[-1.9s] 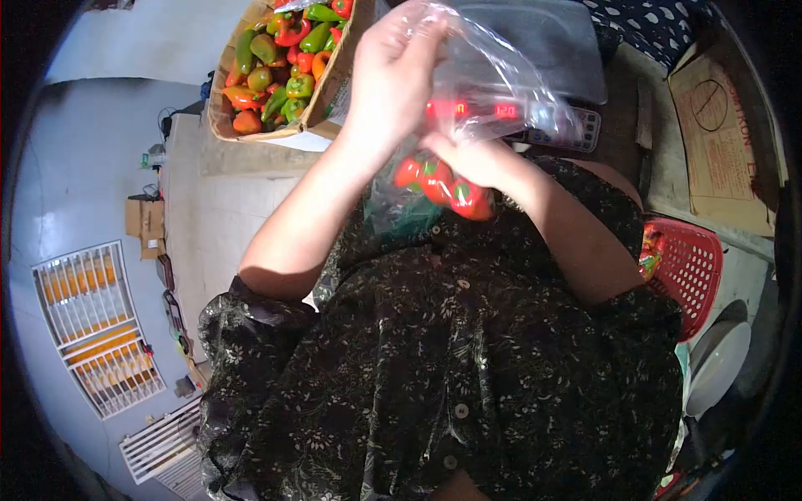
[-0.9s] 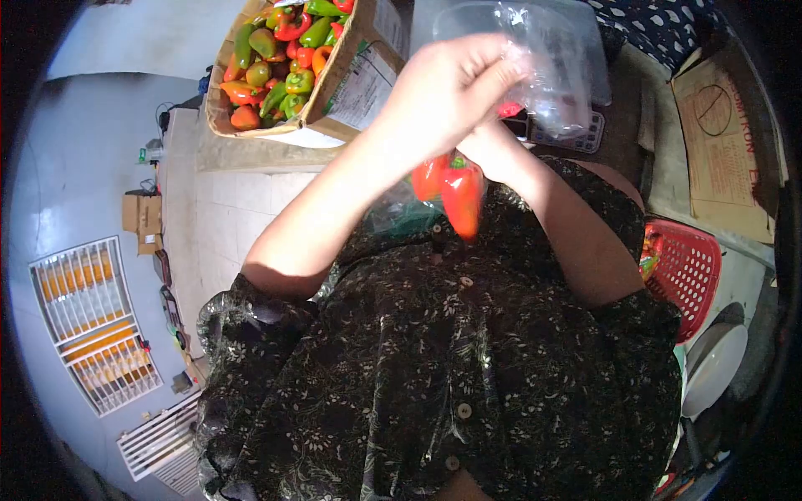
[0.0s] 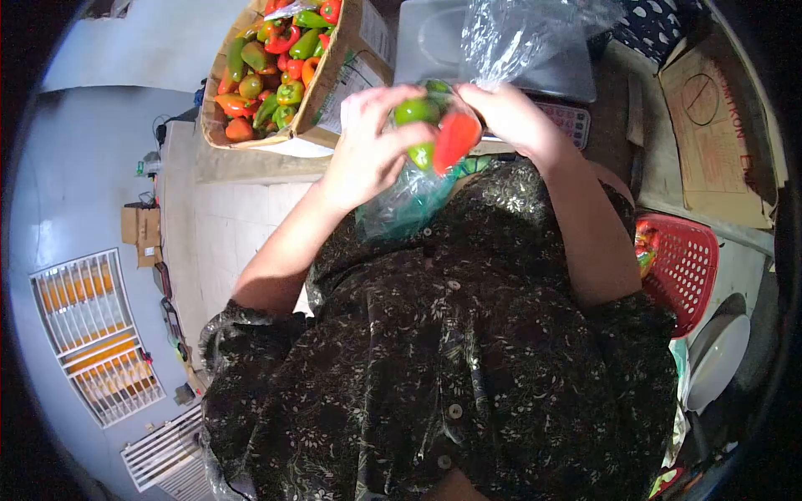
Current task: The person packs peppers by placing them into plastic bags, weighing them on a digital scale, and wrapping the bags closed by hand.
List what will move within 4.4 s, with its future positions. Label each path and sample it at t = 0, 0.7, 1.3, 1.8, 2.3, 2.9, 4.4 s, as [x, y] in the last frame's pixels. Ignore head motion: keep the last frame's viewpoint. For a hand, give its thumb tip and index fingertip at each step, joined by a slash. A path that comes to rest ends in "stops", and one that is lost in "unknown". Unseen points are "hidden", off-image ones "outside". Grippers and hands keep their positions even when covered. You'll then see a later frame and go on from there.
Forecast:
clear plastic bag of red and green peppers: [437, 129] [430, 144] [417, 143] [405, 146] [450, 233] [431, 229] [329, 120]
left hand: [406, 151]/[432, 132] [418, 165]/[393, 98] [414, 174]/[406, 125] [398, 182]/[390, 127] [455, 184]/[451, 131] [203, 96]/[218, 98] [408, 174]/[411, 181]
right hand: [453, 87]/[444, 109] [442, 104]/[438, 111] [437, 94]/[423, 114] [434, 93]/[416, 97] [413, 178]/[396, 173] [400, 191]/[401, 211] [402, 134]/[366, 134]

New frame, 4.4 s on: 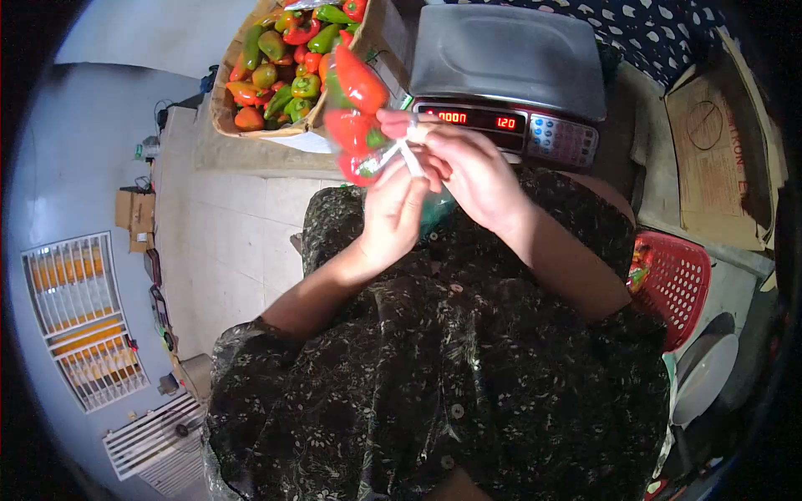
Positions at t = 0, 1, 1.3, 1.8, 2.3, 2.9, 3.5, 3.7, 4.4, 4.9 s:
clear plastic bag of red and green peppers: [358, 115] [349, 116] [388, 184] [385, 96] [461, 274] [427, 166] [427, 155] [428, 153] [430, 140] [424, 151]
left hand: [431, 177]/[433, 184] [401, 171]/[409, 176] [397, 179]/[397, 154] [375, 119]/[387, 143] [433, 191]/[437, 177] [407, 136]/[398, 127] [417, 173]/[409, 165] [420, 170]/[411, 161] [428, 162]/[416, 156] [415, 170]/[409, 165]
right hand: [431, 137]/[394, 134] [424, 174]/[389, 116] [504, 137]/[469, 181] [450, 138]/[416, 120] [541, 129]/[498, 228] [421, 189]/[418, 143] [418, 209]/[429, 186] [420, 204]/[428, 179] [422, 201]/[426, 154] [422, 213]/[426, 178]

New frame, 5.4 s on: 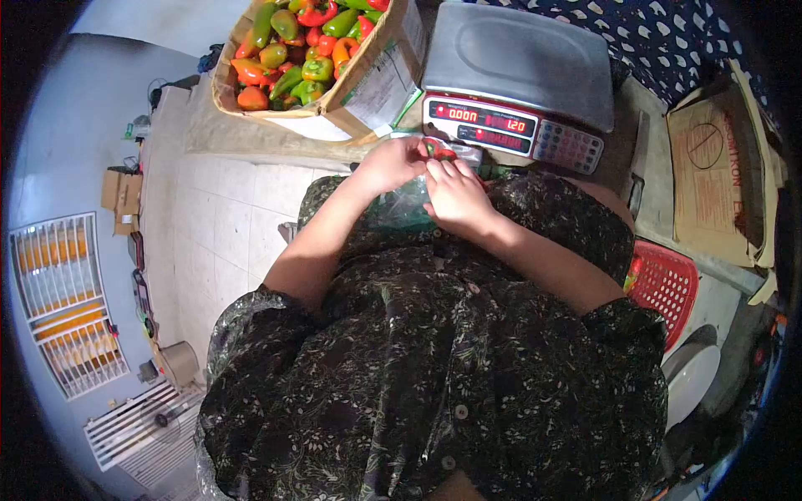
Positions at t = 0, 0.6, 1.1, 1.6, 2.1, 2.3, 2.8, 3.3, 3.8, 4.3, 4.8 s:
clear plastic bag of red and green peppers: [439, 153] [439, 159] [442, 145] [442, 157] [440, 165] [449, 173] [459, 170] [466, 169] [455, 140] [467, 161] [455, 148]
left hand: [427, 167]/[421, 160] [422, 171]/[425, 163] [428, 156]/[433, 150] [431, 150]/[435, 139] [435, 151]/[437, 141] [438, 156]/[441, 144] [435, 155]/[447, 146] [456, 151]/[459, 141] [444, 139]/[448, 138] [461, 160]/[466, 152] [448, 163]/[448, 153]
right hand: [428, 205]/[432, 175] [431, 200]/[430, 186] [432, 204]/[434, 163] [434, 187]/[436, 150] [448, 153]/[440, 142] [448, 154]/[446, 145] [447, 153]/[445, 143] [459, 140]/[465, 150] [469, 130]/[470, 144] [471, 120]/[461, 133] [465, 155]/[457, 166]

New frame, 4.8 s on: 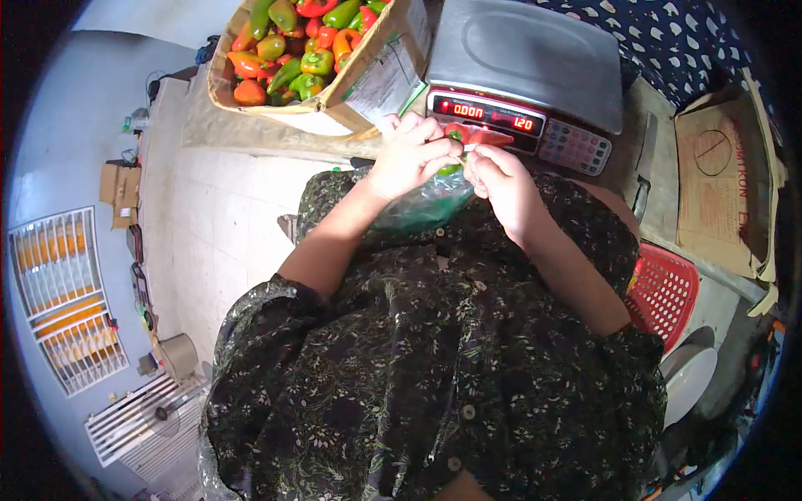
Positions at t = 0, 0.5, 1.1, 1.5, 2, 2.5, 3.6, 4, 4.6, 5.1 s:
clear plastic bag of red and green peppers: [461, 148] [466, 143] [488, 144] [494, 158] [498, 155] [493, 163] [474, 159] [477, 162] [477, 163] [495, 181]
left hand: [453, 163]/[453, 152] [463, 160]/[461, 151] [470, 167]/[469, 158] [479, 190]/[480, 184] [473, 172]/[481, 170] [481, 166]/[483, 159] [467, 146]/[469, 135] [478, 166]/[484, 155] [466, 185]/[472, 174] [475, 168]/[475, 162]
right hand: [471, 157]/[464, 168] [472, 134]/[467, 143] [465, 202]/[479, 201] [482, 224]/[487, 224] [517, 184]/[520, 196] [529, 139]/[516, 134] [473, 145]/[474, 144] [482, 148]/[479, 149] [499, 178]/[490, 189] [567, 169]/[558, 158]

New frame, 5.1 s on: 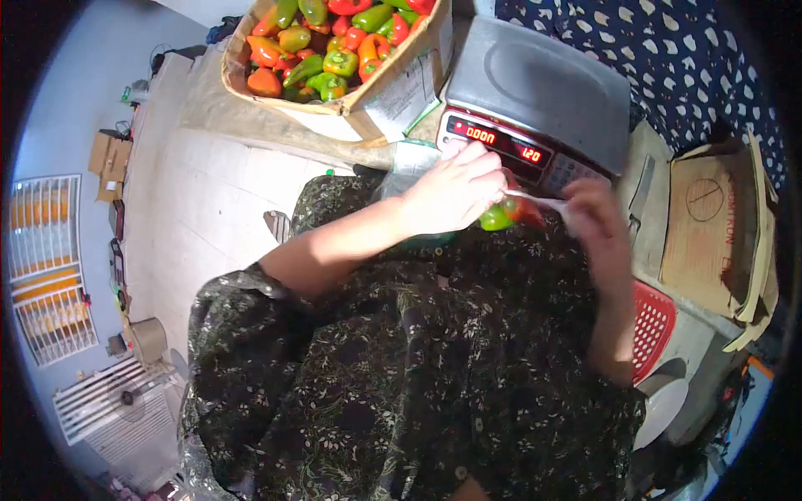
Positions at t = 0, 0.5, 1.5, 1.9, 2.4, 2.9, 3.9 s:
clear plastic bag of red and green peppers: [506, 210] [446, 47] [461, 56] [466, 58] [465, 57] [471, 52] [458, 65]
knife with dark handle: [638, 203] [637, 210] [426, 98] [412, 98] [408, 98] [410, 87] [533, 71]
left hand: [492, 197]/[493, 191] [427, 23]/[425, 34] [406, 24]/[407, 30] stops
right hand: [580, 211]/[572, 199] [630, 226]/[639, 219] [417, 110]/[446, 47] [399, 113]/[431, 45] [393, 112]/[421, 45] [400, 93]/[418, 30] [516, 74]/[547, 37]

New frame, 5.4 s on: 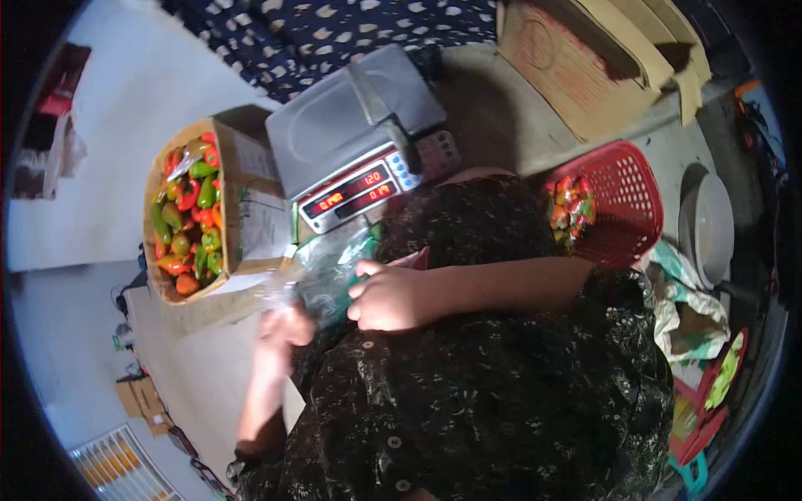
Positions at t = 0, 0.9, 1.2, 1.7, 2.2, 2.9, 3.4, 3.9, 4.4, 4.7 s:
clear plastic bag of red and green peppers: [399, 266] [363, 245] [442, 190] [595, 215] hidden hidden hidden hidden hidden hidden
knife with dark handle: [382, 116] [382, 116] [382, 116] [382, 116] [382, 116] [382, 116] [377, 117] [516, 90] [467, 120] [467, 120]
scrap of clear plastic: [283, 291] [284, 286] [267, 281] [293, 252] [379, 268] hidden hidden hidden hidden hidden
empty clear plastic bag: hidden hidden hidden hidden hidden [314, 286] [328, 276] [331, 283] [303, 275] [312, 277]
left hand: [296, 318]/[290, 329] [294, 294]/[302, 316] [284, 290]/[293, 311] [304, 266]/[314, 285] [383, 277]/[391, 275] [286, 307]/[289, 302] [311, 299]/[305, 294] [322, 306]/[319, 300] [287, 284]/[275, 268] [301, 282]/[293, 269]
right hand: [375, 328]/[380, 327] [369, 283]/[356, 267] [467, 226]/[448, 176] [593, 214]/[601, 199] [582, 149]/[575, 133] [635, 38]/[639, 34] [390, 144]/[382, 105] [524, 116]/[526, 89] [376, 168]/[371, 133] [305, 257]/[310, 253]

